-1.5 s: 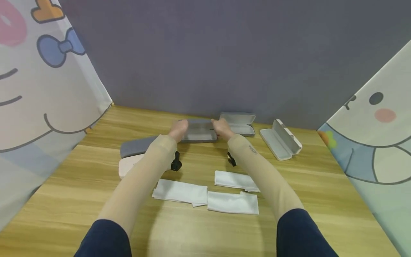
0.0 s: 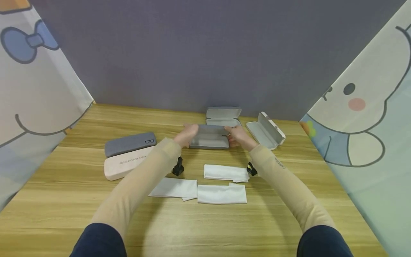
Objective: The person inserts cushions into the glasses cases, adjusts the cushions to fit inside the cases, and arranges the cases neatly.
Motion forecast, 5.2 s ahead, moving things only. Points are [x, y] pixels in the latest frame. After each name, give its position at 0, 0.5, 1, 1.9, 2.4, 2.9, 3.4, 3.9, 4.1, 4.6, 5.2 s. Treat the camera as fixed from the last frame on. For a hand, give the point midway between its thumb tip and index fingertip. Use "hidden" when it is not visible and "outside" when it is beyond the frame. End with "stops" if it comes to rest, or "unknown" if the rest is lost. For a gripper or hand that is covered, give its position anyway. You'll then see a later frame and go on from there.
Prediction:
folded white cloth: [226, 173] [226, 173] [226, 173] [226, 173] [226, 173] [226, 173] [226, 174] [224, 166] [222, 158] [215, 144] [208, 141]
left hand: [188, 125] [189, 119] [202, 122] [212, 156] [206, 168] [206, 172] [205, 172] [203, 163] [201, 156] [193, 140] [188, 137]
right hand: [229, 128] [232, 126] [247, 118] [245, 148] [243, 163] [243, 173] [244, 175] [243, 167] [243, 159] [233, 143] [226, 139]

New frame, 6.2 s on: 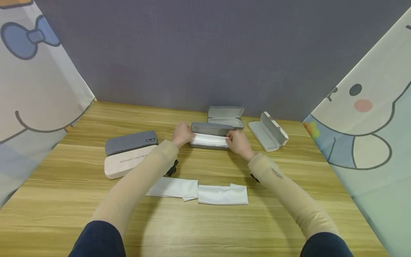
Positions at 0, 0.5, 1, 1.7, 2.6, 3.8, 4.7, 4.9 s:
gray glasses case: [211, 134] [211, 134] [211, 136] [211, 137] [211, 139] [211, 141] [183, 129] [177, 128]
left hand: [189, 137] [195, 132] [193, 125] [194, 127] [193, 133] [192, 139] [163, 127] [159, 126]
right hand: [227, 139] [228, 137] [229, 129] [231, 130] [228, 139] [227, 142] [197, 138] [191, 136]

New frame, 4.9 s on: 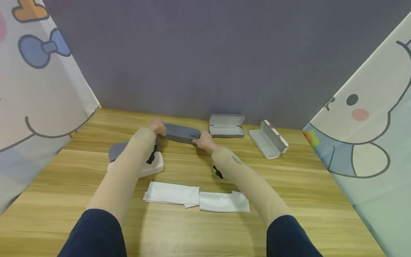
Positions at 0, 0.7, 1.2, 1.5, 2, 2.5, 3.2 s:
gray glasses case: [180, 134] [162, 132] stops
left hand: [162, 132] [139, 133] [138, 132] [145, 116] [191, 116] [209, 114] [211, 116]
right hand: [193, 142] [175, 136] [174, 138] [192, 122] [220, 113] [243, 115] [241, 120]

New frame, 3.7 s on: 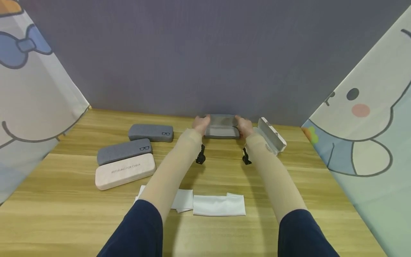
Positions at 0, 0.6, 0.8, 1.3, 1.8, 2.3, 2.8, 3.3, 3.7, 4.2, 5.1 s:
gray glasses case: [222, 126] [213, 133] [209, 136] [204, 143] stops
folded white cloth: [180, 200] [180, 200] [180, 200] [180, 200] [180, 200] [180, 200] [180, 200] [180, 200] [159, 204] [160, 203] [170, 193]
left hand: [202, 115] [194, 121] [189, 123] [181, 128] [182, 130] [177, 137] [163, 165] [149, 182] [147, 190] [144, 196] [148, 188]
right hand: [240, 117] [232, 124] [229, 125] [224, 132] [225, 132] [228, 128] [208, 145] [189, 182] [188, 198] [189, 200] [196, 187]

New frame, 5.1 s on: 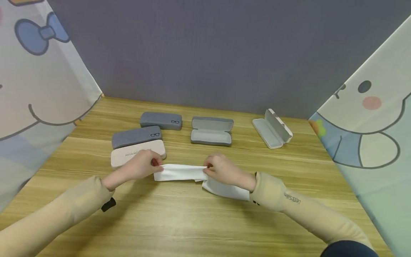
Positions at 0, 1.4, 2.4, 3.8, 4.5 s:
folded white cloth: [181, 173] [205, 141] [211, 137] stops
left hand: [158, 172] [185, 138] [195, 133] [191, 120] [191, 120]
right hand: [203, 173] [226, 141] [230, 136] [231, 126] [231, 125]

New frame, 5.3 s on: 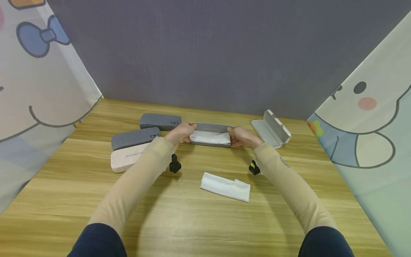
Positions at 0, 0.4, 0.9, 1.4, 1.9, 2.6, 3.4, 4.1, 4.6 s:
gray glasses case: [211, 134] [210, 135] [211, 136] [211, 137] [211, 137] [211, 138] [234, 145] [268, 161] [281, 169]
left hand: [193, 124] [191, 126] [192, 128] [191, 131] [191, 134] [190, 135] [213, 140] [247, 152] [262, 158]
right hand: [228, 131] [227, 134] [229, 135] [229, 136] [227, 139] [228, 140] [252, 153] [287, 176] [305, 187]

